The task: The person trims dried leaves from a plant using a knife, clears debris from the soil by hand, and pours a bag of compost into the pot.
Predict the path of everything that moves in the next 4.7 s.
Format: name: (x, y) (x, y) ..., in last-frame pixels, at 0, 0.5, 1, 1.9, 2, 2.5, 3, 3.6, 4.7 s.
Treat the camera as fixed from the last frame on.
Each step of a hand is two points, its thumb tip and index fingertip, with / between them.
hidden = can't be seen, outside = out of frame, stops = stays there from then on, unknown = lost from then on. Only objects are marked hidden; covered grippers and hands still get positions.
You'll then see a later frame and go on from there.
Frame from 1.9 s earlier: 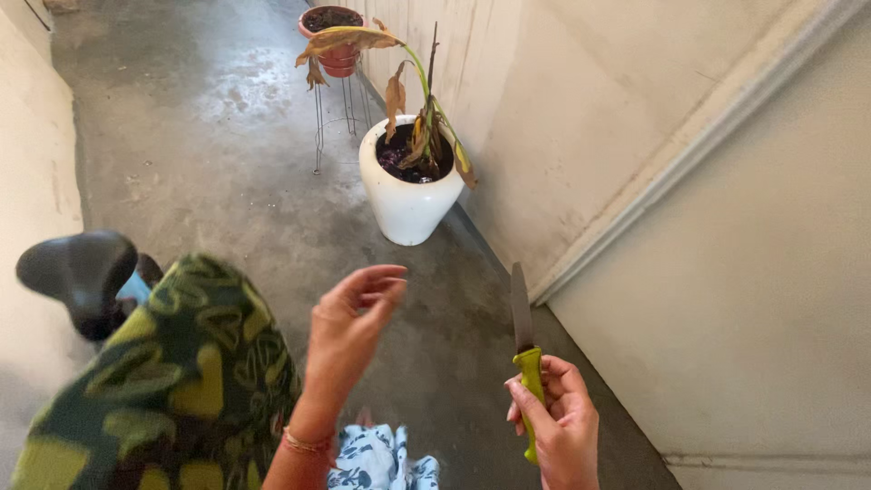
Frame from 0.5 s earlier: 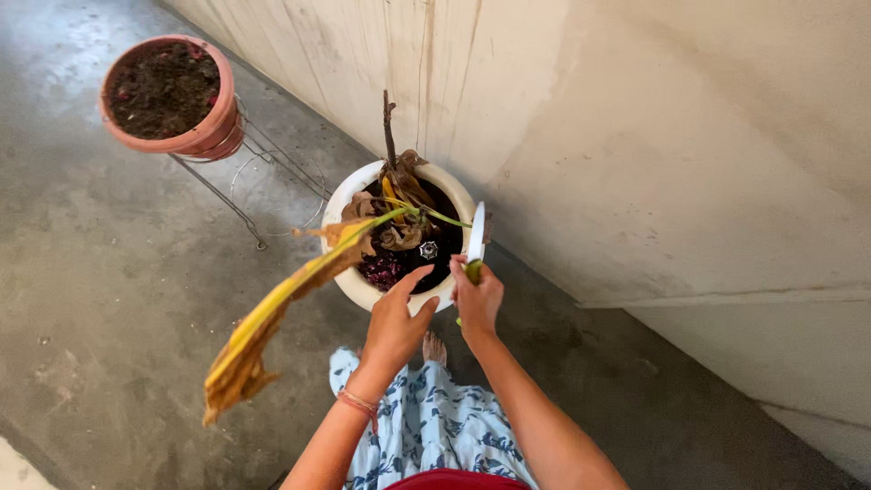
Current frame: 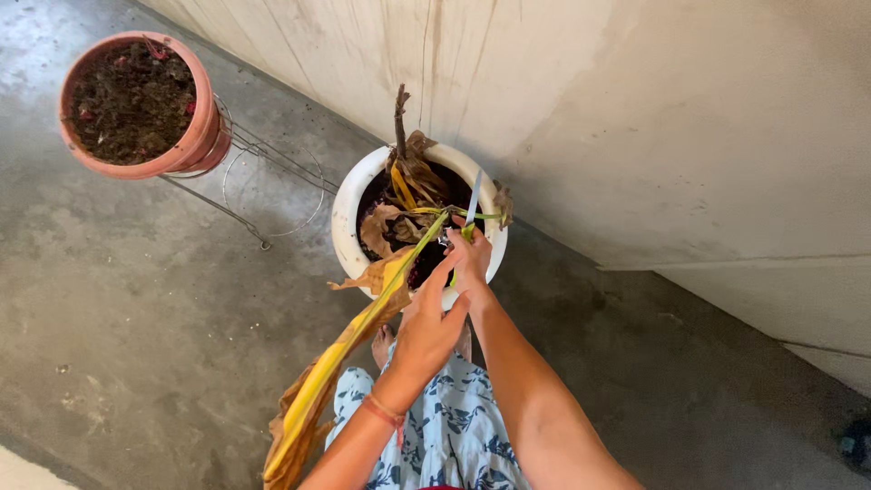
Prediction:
green-handled knife: (468, 229) (469, 235) (482, 221) (456, 247) (450, 244) (448, 252) (448, 254) (435, 280) (77, 235)
small dried brown leaf: hidden hidden hidden (411, 349) (414, 346) (417, 317) (422, 315) (453, 295) (12, 279)
left hand: (466, 298)/(456, 255) (454, 296)/(437, 259) (464, 284)/(436, 248) (439, 205)/(434, 212) (440, 205)/(434, 214) (447, 208)/(442, 218) (453, 211)/(446, 220) (504, 152)/(491, 164) outside
right hand: (450, 230)/(454, 219) (453, 241)/(453, 242) (467, 226)/(464, 221) (459, 267)/(461, 243) (450, 260)/(452, 236) (450, 262)/(441, 263) (450, 260)/(440, 257) (427, 250)/(409, 236) (20, 288)/(48, 225)

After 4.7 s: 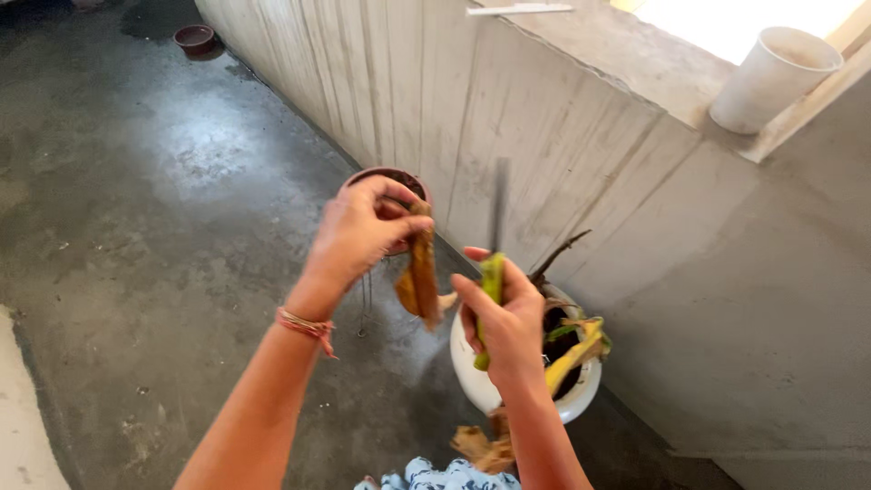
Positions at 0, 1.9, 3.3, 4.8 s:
green-handled knife: (494, 261) (649, 144) (454, 412) (614, 387)
left hand: (425, 220)/(411, 203) (453, 161)/(472, 157) (525, 320)/(535, 302) (511, 275)/(516, 273)
right hand: (464, 277)/(471, 255) (635, 128)/(637, 138) (440, 415)/(451, 423) (611, 389)/(617, 390)

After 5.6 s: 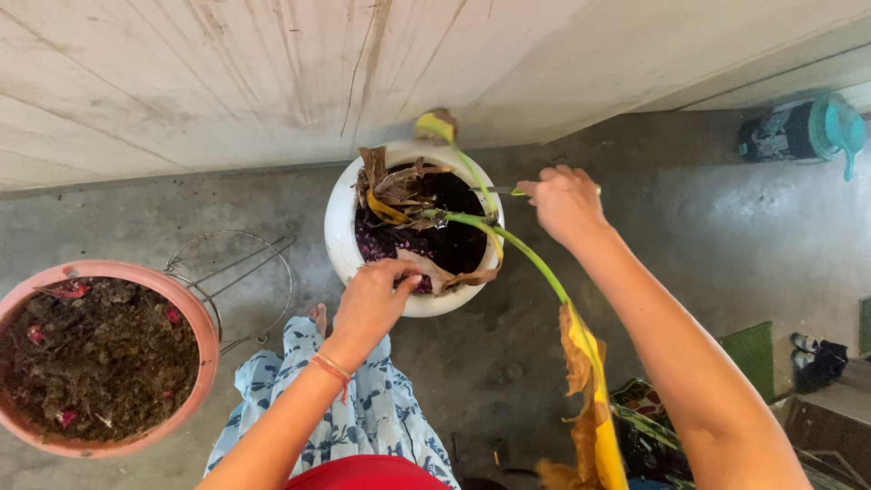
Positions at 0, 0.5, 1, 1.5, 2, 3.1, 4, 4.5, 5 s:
green-handled knife: (514, 191) (584, 209) (553, 211) (544, 200) (546, 196) (613, 288) (702, 374) outside outside
left hand: (415, 277)/(415, 270) (408, 303)/(411, 294) (392, 316)/(394, 305) (391, 318)/(392, 312) (400, 321)/(401, 312) (418, 338)/(419, 328) (413, 356)/(416, 345) (415, 399)/(419, 380) (466, 426)/(468, 409)
right hand: (534, 201)/(520, 188) (609, 220)/(593, 205) (580, 213)/(561, 204) (569, 205)/(553, 196) (567, 206)/(554, 193) (626, 305)/(620, 283) (701, 401)/(702, 380) outside outside

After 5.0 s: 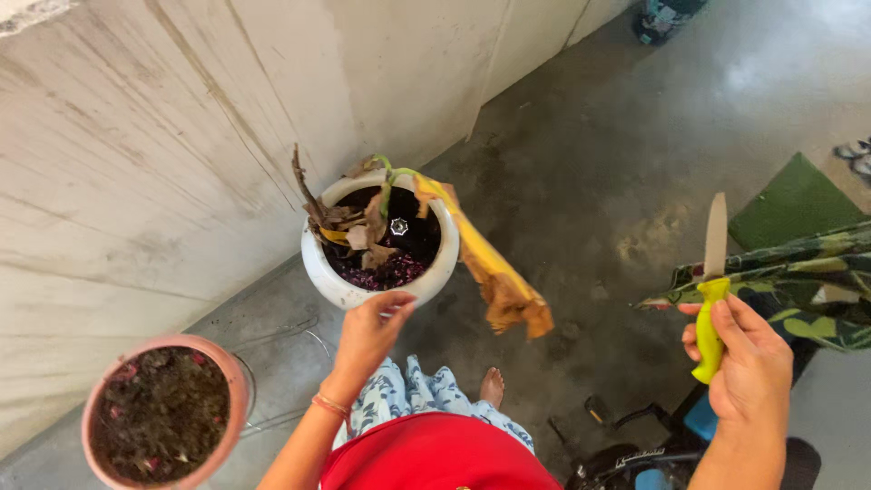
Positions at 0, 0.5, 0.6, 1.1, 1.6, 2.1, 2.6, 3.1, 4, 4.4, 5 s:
green-handled knife: (713, 286) (684, 254) (658, 241) (544, 199) (502, 159) (471, 107) (479, 99) (453, 107) (444, 117) (445, 132) (400, 158)
large yellow wilted leaf with green stalk: (479, 253) (479, 253) (479, 253) (479, 253) (479, 253) (479, 253) (479, 253) (429, 256) (488, 287) (393, 203) (393, 218)
left hand: (409, 306)/(410, 297) (351, 208)/(343, 201) (348, 184)/(338, 179) (364, 160)/(365, 177) (367, 175)/(360, 201) (462, 200)/(413, 215) (433, 174)/(404, 187) (406, 177)/(387, 189) (407, 181)/(406, 187) (407, 186)/(409, 190) (407, 196)/(412, 197)
right hand: (723, 304)/(706, 293) (701, 265)/(682, 259) (673, 252)/(655, 246) (566, 209)/(550, 206) (523, 164)/(509, 161) (494, 110)/(473, 101) (503, 97)/(483, 91) (474, 101)/(456, 103) (472, 111)/(450, 116) (477, 127)/(451, 130) (420, 152)/(406, 155)

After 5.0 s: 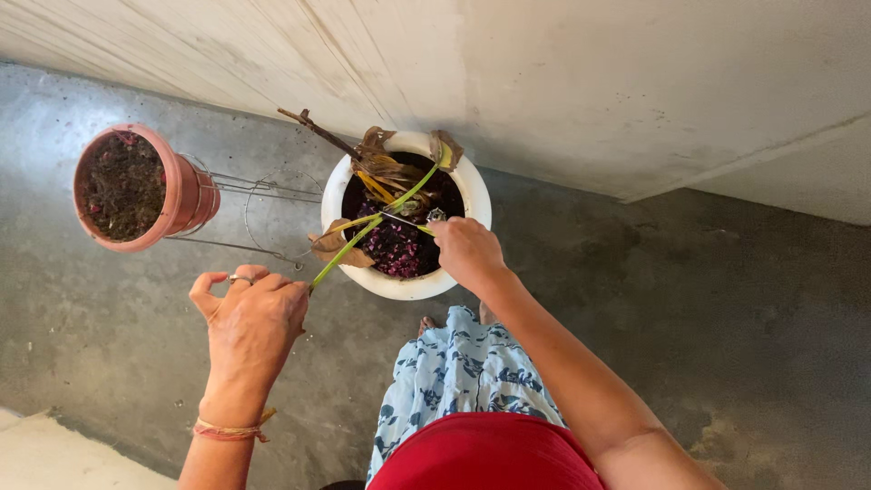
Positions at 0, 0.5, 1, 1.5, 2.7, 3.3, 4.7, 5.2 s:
green-handled knife: (419, 227) (421, 221) (416, 228) (422, 221) (430, 216) (435, 211) (441, 215) (490, 200)
large yellow wilted leaf with green stalk: (316, 282) (311, 266) (310, 264) (307, 272) (308, 296) (315, 296) (339, 318) (332, 315)
left hand: (297, 294)/(296, 301) (294, 280)/(292, 287) (295, 273)/(294, 277) (291, 278)/(295, 282) (297, 311)/(298, 307) (304, 312)/(307, 305) (327, 333)/(333, 323) (323, 338)/(327, 323)
right hand: (441, 241)/(432, 229) (441, 241)/(435, 221) (433, 246)/(428, 229) (442, 242)/(436, 219) (447, 232)/(442, 215) (451, 226)/(445, 210) (456, 229)/(453, 212) (501, 214)/(501, 199)

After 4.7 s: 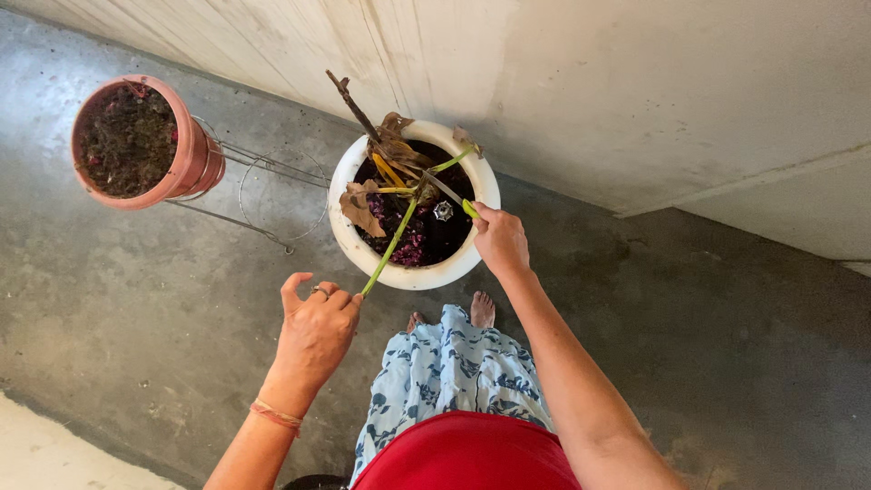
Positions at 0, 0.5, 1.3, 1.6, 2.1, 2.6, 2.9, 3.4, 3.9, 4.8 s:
green-handled knife: (464, 204) (512, 195) (523, 219) (513, 226) (442, 233) (450, 237) (456, 238) (455, 233) (460, 240) (416, 215)
large yellow wilted leaf with green stalk: (365, 291) (358, 288) (335, 275) (332, 276) (333, 279) (331, 281) (311, 295) (272, 255) (225, 244) (260, 236)
left hand: (351, 305)/(357, 296) (345, 311)/(351, 296) (321, 293)/(325, 282) (317, 298)/(323, 283) (316, 302)/(323, 284) (315, 303)/(321, 286) (307, 283)/(306, 275) (267, 242)/(266, 247) (249, 201)/(243, 201) (270, 219)/(285, 217)
right hand: (477, 220)/(475, 203) (522, 210)/(523, 196) (533, 238)/(534, 222) (522, 245)/(524, 231) (458, 256)/(450, 235) (464, 260)/(460, 238) (467, 256)/(471, 243) (462, 251)/(468, 239) (467, 257)/(472, 246) (421, 236)/(424, 227)

